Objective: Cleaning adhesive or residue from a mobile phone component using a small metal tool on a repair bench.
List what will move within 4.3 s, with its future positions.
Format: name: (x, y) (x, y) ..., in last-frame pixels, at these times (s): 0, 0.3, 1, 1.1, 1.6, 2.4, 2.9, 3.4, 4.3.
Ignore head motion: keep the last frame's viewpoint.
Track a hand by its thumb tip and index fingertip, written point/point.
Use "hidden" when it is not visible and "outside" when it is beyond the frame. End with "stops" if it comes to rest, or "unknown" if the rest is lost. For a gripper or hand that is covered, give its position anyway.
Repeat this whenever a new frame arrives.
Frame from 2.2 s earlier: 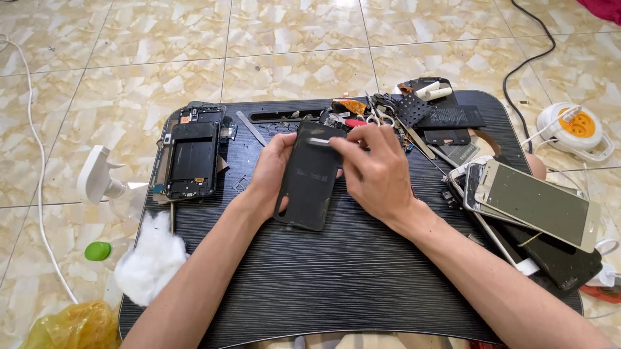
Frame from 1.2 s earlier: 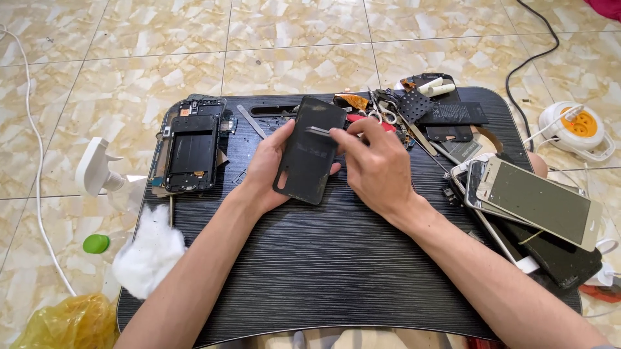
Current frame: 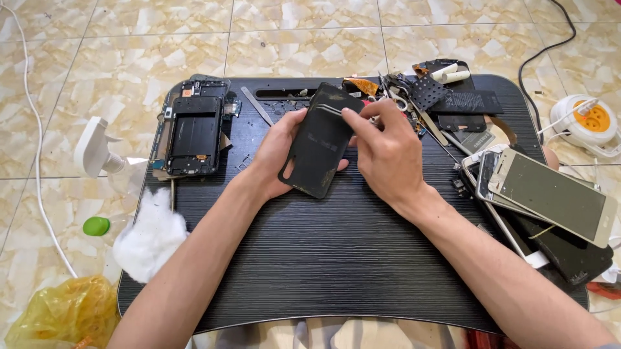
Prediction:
black phone back cover: (320, 141) (321, 142) (314, 131) (311, 127) stops
metal tweezers: (357, 118) (356, 121) (344, 142) (340, 149) (337, 154) (331, 146) (329, 146) (325, 150) (334, 139)
left hand: (307, 103)/(331, 114) (307, 107)/(328, 115) (294, 94)/(321, 100) (289, 88)/(318, 97) (283, 87)/(320, 97) (280, 86)/(319, 95) (281, 88)/(318, 96) (280, 98)/(310, 103) (283, 101)/(307, 108)
right hand: (360, 122)/(342, 113) (359, 125)/(338, 115) (349, 142)/(327, 136) (345, 147)/(324, 145) (341, 154)/(318, 153) (337, 147)/(311, 143) (332, 147)/(309, 143) (326, 148)/(302, 147) (337, 139)/(311, 135)

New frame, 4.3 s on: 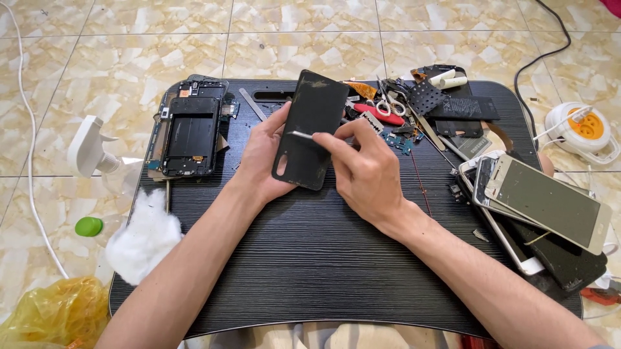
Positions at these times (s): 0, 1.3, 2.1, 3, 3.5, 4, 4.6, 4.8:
black phone back cover: (310, 130) (324, 143) stops
metal tweezers: (336, 142) (350, 138) stops
left hand: (285, 103)/(309, 111) (317, 169)/(332, 131) stops
right hand: (339, 142)/(313, 137) (351, 139)/(332, 129) stops

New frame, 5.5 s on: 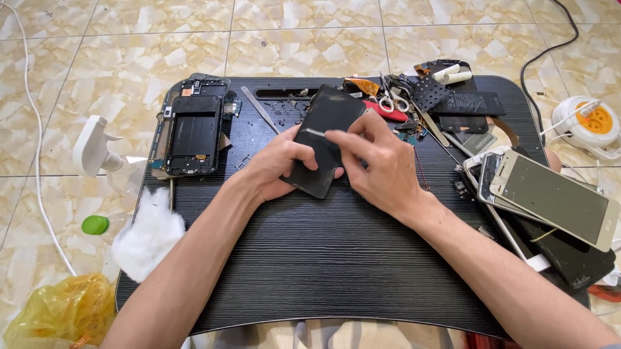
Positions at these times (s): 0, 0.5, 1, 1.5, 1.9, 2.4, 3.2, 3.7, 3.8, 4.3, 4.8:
left hand: (317, 175)/(329, 132) (318, 174)/(329, 134) (317, 172)/(328, 133) (319, 175)/(329, 136) (318, 176)/(329, 136) (319, 178)/(331, 138) stops

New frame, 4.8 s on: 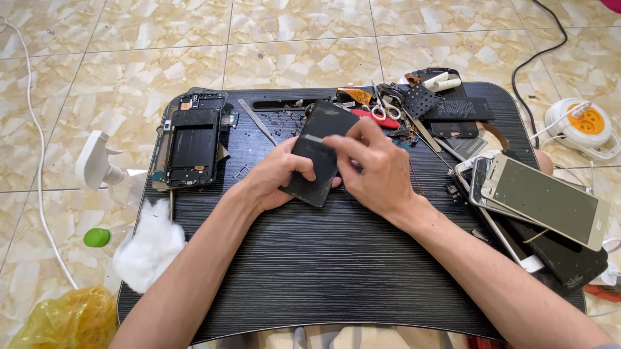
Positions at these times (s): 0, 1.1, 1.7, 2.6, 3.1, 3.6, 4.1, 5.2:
metal tweezers: (344, 146) (347, 141) (345, 143) (345, 146) (351, 139) stops
left hand: (318, 185)/(327, 147) (320, 186)/(327, 149) (315, 186)/(325, 146) (319, 180)/(329, 140) (318, 182)/(328, 146) (326, 171)/(330, 143) (313, 133)/(321, 125) (325, 143)/(325, 133)
right hand: (343, 148)/(326, 143) (347, 142)/(329, 134) (345, 145)/(326, 139) (345, 148)/(327, 140) (349, 142)/(333, 133) (352, 140)/(337, 131) stops

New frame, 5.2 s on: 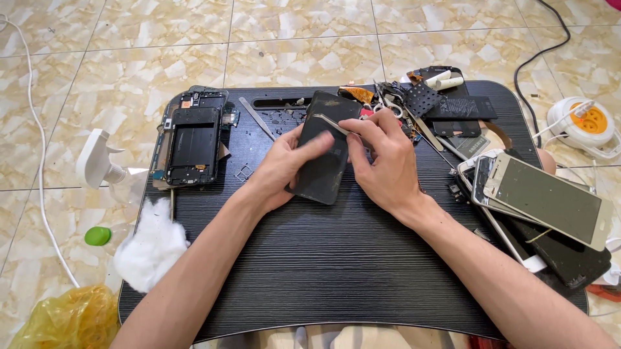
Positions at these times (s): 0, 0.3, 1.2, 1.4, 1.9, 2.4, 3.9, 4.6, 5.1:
black phone back cover: (323, 147) (322, 143) (304, 132) (297, 126) (291, 125) (312, 139) (315, 136) (309, 136) (308, 141)
metal tweezers: (353, 136) (357, 132) (358, 132) (353, 128) (354, 130) (339, 129) (370, 122) (377, 131) (380, 133)
left hand: (327, 140)/(326, 130) (333, 152)/(326, 125) (275, 107)/(316, 104) (264, 100)/(309, 96) (261, 104)/(302, 108) (285, 114)/(326, 123) (303, 114)/(319, 101) (282, 104)/(327, 119) (289, 107)/(328, 128)
right hand: (352, 133)/(339, 124) (357, 130)/(342, 117) (351, 132)/(342, 117) (348, 135)/(351, 119) (355, 139)/(355, 123) (339, 137)/(339, 123) (357, 121)/(361, 110) (348, 131)/(350, 127) (348, 130)/(353, 134)

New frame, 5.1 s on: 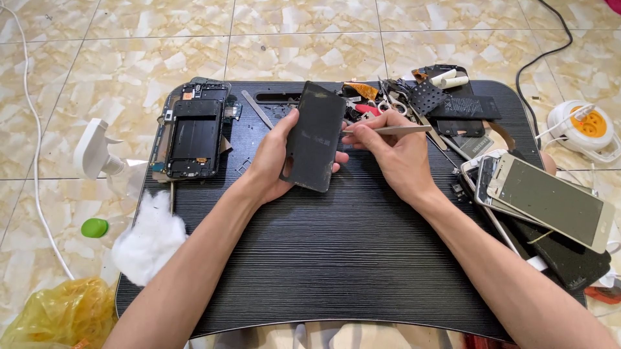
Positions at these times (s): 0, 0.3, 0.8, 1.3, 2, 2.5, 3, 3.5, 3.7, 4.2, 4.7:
right hand: (355, 127)/(359, 131) (359, 123)/(365, 127) (362, 120)/(368, 128) (364, 119)/(371, 126) (366, 115)/(371, 123) (366, 115)/(371, 125) (365, 118)/(370, 130) stops

